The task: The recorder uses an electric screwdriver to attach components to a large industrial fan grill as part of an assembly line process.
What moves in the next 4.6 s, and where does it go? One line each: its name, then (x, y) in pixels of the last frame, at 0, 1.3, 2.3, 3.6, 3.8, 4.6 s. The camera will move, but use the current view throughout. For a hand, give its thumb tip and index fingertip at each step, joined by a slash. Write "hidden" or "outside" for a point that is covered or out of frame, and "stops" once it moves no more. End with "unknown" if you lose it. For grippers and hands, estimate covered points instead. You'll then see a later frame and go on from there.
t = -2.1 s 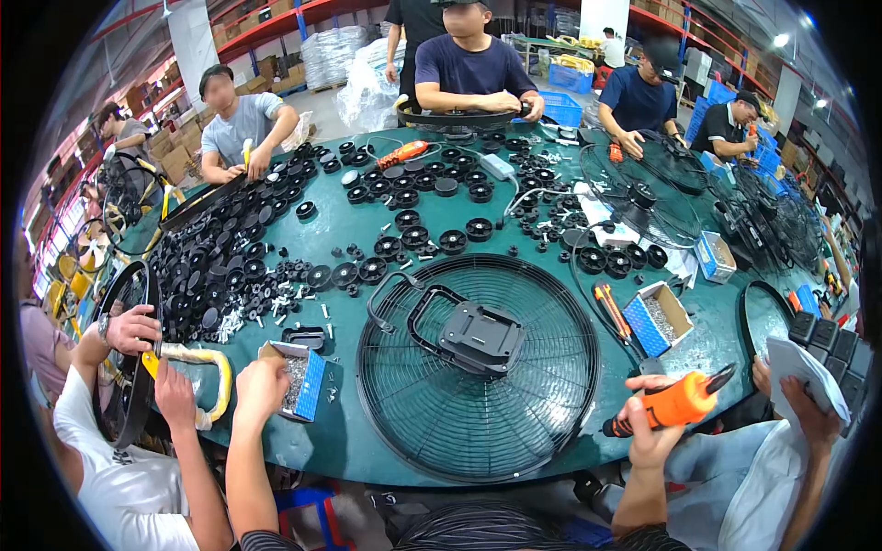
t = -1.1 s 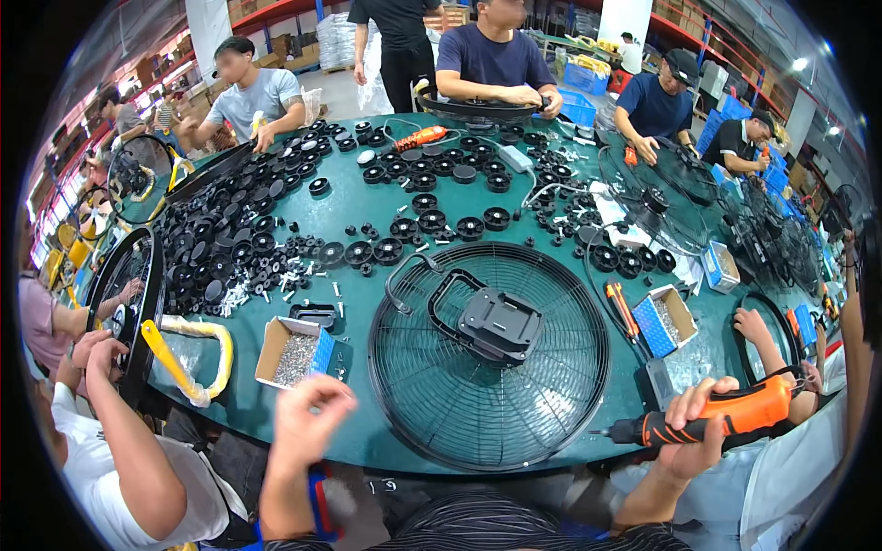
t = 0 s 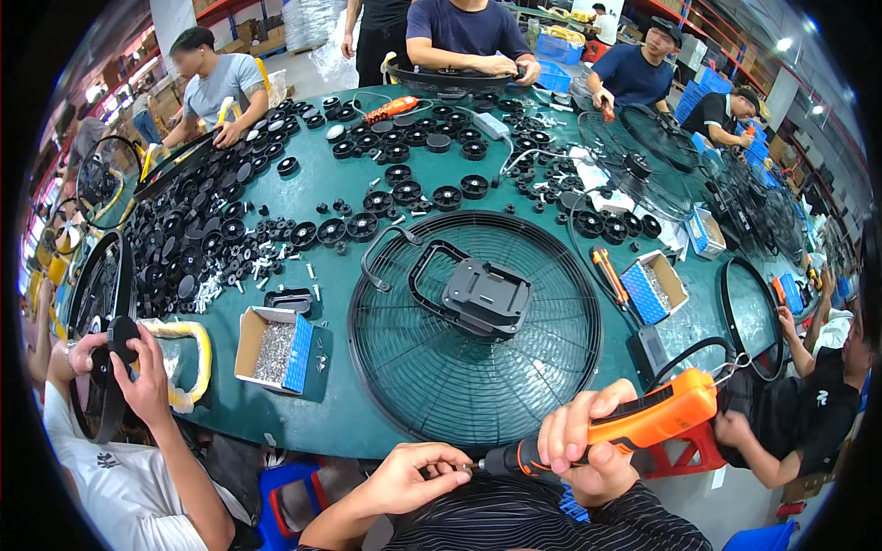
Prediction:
orange electric screwdriver: (613, 430) (424, 419) (520, 432) (659, 323) (680, 359) (679, 356)
black fan grill with motor mount and handle: (475, 328) (454, 342) (480, 321) stops
small silver screw: (469, 467) (388, 419) (373, 418) hidden hidden hidden
left hand: (463, 476)/(467, 470) (417, 448)/(379, 457) (416, 429)/(380, 419) (298, 356)/(280, 329) (266, 352)/(262, 342) (263, 357)/(261, 352)
right hand: (596, 454)/(605, 405) (415, 471)/(414, 403) (479, 493)/(453, 461) (643, 317)/(644, 302) (652, 351)/(669, 336) (656, 354)/(669, 329)

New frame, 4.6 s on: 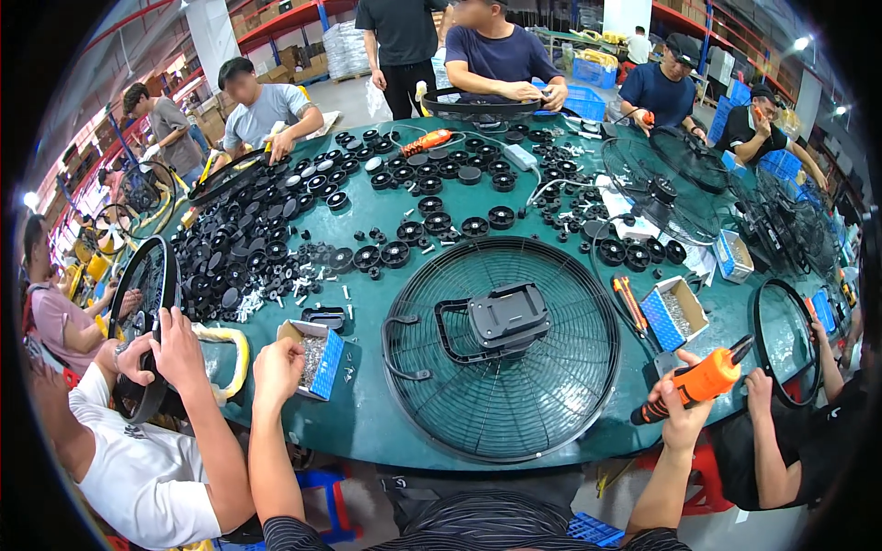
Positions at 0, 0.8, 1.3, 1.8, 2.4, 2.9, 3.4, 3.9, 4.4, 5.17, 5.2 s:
orange electric screwdriver: (692, 386) (593, 433) (538, 446) (474, 439) (426, 426) (427, 426) (671, 383) (703, 404) (699, 396) (655, 451) (649, 451)
black fan grill with motor mount and handle: (500, 346) (500, 346) (500, 346) (503, 362) (515, 358) stops
small silver screw: hidden (467, 466) (458, 481) (422, 425) (418, 423) (407, 418) (434, 431) hidden hidden hidden hidden
left hand: (300, 361)/(299, 356) (456, 471)/(461, 463) (447, 482)/(459, 476) (443, 454)/(419, 447) (447, 457)/(419, 449) (445, 457)/(419, 445) (395, 411)/(407, 360) (540, 481)/(536, 452) (307, 355)/(306, 346) (404, 429)/(412, 425) (441, 455)/(452, 450)
right hand: (667, 383)/(684, 358) (626, 437)/(615, 397) (581, 443)/(581, 394) (465, 475)/(481, 418) (398, 460)/(400, 424) (397, 457)/(393, 441) (702, 396)/(705, 312) (684, 398)/(717, 375) (681, 384)/(706, 362) (682, 468)/(711, 397) (674, 473)/(699, 397)

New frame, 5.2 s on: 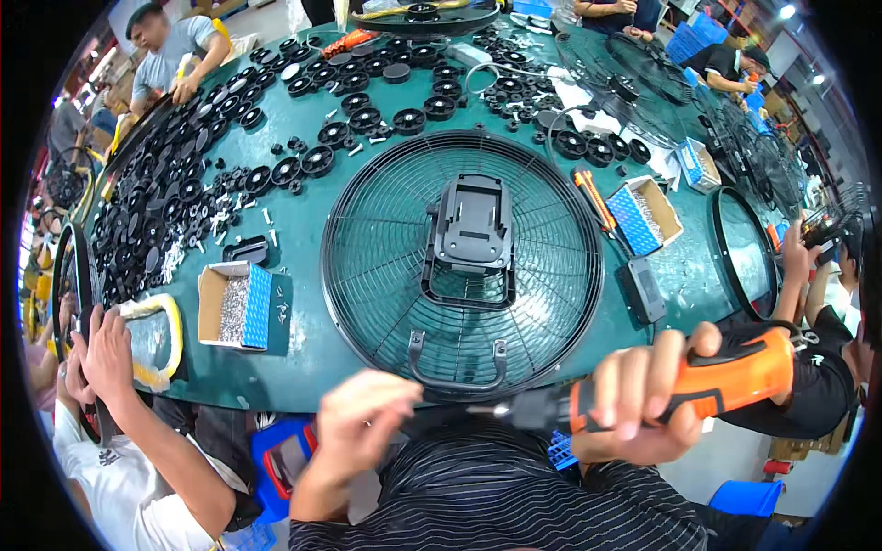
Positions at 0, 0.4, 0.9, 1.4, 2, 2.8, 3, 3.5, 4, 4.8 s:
orange electric screwdriver: (661, 390) (620, 387) (582, 396) (575, 400) (558, 403) (484, 417) (475, 413) (453, 412) (446, 412) (655, 350)
black fan grill with motor mount and handle: (463, 260) (463, 260) (463, 260) (463, 260) (463, 260) (468, 298) (469, 300) (473, 300) (468, 286) (461, 262)
small silver screw: (416, 406) (452, 416) (450, 419) (449, 419) (452, 423) (414, 389) (413, 388) (401, 386) (397, 385) hidden
left hand: (402, 404)/(413, 396) (437, 418)/(449, 404) (445, 422)/(454, 396) (443, 423)/(449, 391) (443, 428)/(450, 394) (439, 408)/(405, 380) (438, 412)/(403, 380) (425, 406)/(391, 360) unknown
right hand: (694, 417)/(715, 325) (642, 407)/(657, 326) (627, 416)/(646, 326) (630, 417)/(644, 324) (596, 436)/(615, 350) (488, 470)/(487, 410) (476, 468)/(470, 406) (452, 465)/(437, 407) (441, 465)/(419, 429) (669, 360)/(670, 315)

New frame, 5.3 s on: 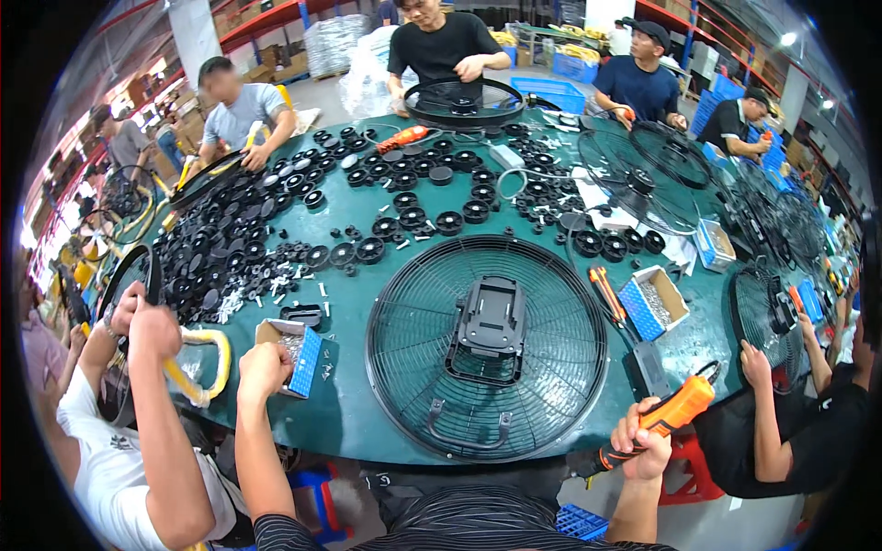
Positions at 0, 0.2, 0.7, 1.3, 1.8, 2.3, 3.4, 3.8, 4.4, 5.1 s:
orange electric screwdriver: (657, 424) (652, 423) (618, 431) (682, 329) (548, 446) (526, 458) (451, 421) (433, 405) (399, 402) (392, 401)
black fan grill with motor mount and handle: (487, 344) (487, 344) (480, 349) (470, 353) (470, 353) (470, 353) (461, 367) (472, 365) (481, 357) (481, 357)
small silver screw: hidden hidden hidden (403, 452) (452, 478) (455, 482) (414, 430) (396, 424) (379, 420) (376, 423)
left hand: (286, 370)/(285, 366) (282, 367)/(278, 364) (372, 337)/(374, 342) (402, 456)/(399, 449) (455, 481)/(442, 472) (457, 487)/(448, 479) (440, 462)/(409, 449) (423, 445)/(428, 395) (428, 442)/(436, 393) (431, 410)/(426, 395)
right hand: (642, 433)/(645, 407) (634, 433)/(639, 406) (600, 438)/(604, 414) (669, 325)/(665, 297) (585, 447)/(597, 376) (544, 479)/(563, 417) (445, 455)/(448, 396) (432, 430)/(426, 371) (399, 421)/(386, 362) (393, 416)/(375, 362)

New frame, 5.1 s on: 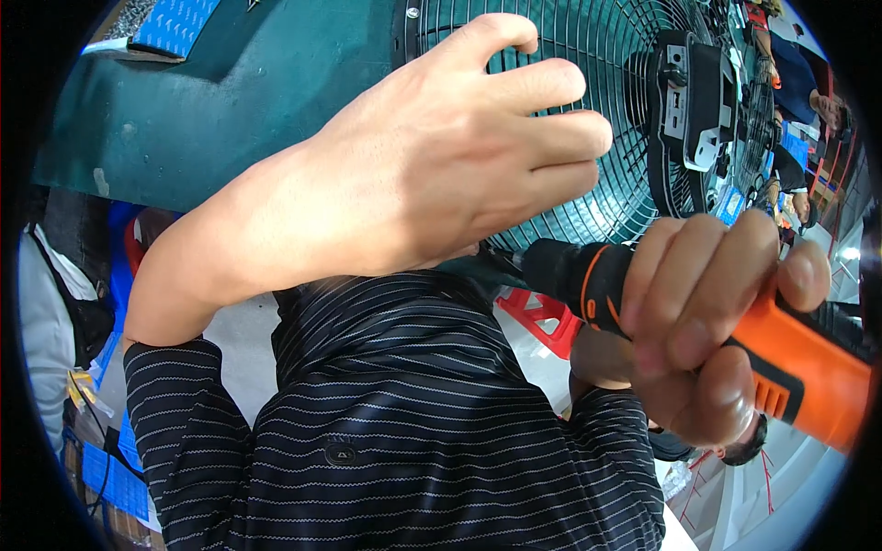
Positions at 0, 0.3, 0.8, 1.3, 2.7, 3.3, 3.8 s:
orange electric screwdriver: (696, 324) (685, 283) (677, 376) (651, 403) (638, 318) (682, 257) (627, 241)
black fan grill with motor mount and handle: (593, 124) (594, 120) (591, 127) (587, 127) (636, 58) (675, 26) hidden
small silver screw: (485, 247) (466, 256) (474, 256) (485, 253) hidden hidden hidden
left hand: (519, 184)/(553, 166) (531, 180)/(551, 152) (457, 221)/(553, 169) (460, 214)/(558, 170) (807, 153)/(807, 140) (819, 125)/(811, 111) unknown
right hand: (715, 423)/(810, 269) (703, 367)/(767, 59) (637, 472)/(764, 421) (589, 469)/(635, 493) (636, 311)/(649, 283) (651, 246)/(658, 252) (605, 191)/(630, 201)

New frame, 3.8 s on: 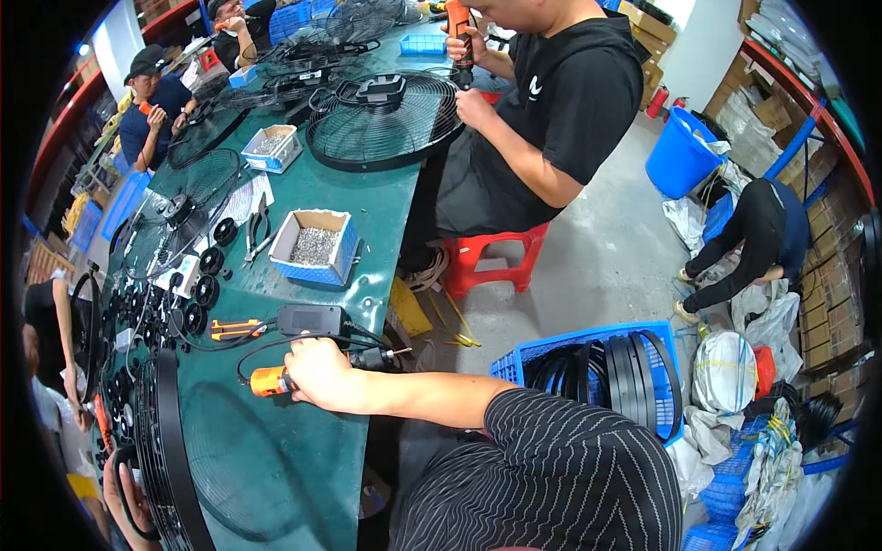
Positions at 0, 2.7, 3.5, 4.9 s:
large black rim ring: hidden hidden (622, 389) (592, 374)
left hand: (116, 470)/(108, 455) (215, 537)/(189, 527) (318, 517)/(290, 511) (318, 521)/(316, 524)
right hand: (302, 398)/(297, 363) (463, 411)/(448, 384) (595, 383)/(605, 376) (551, 385)/(557, 393)

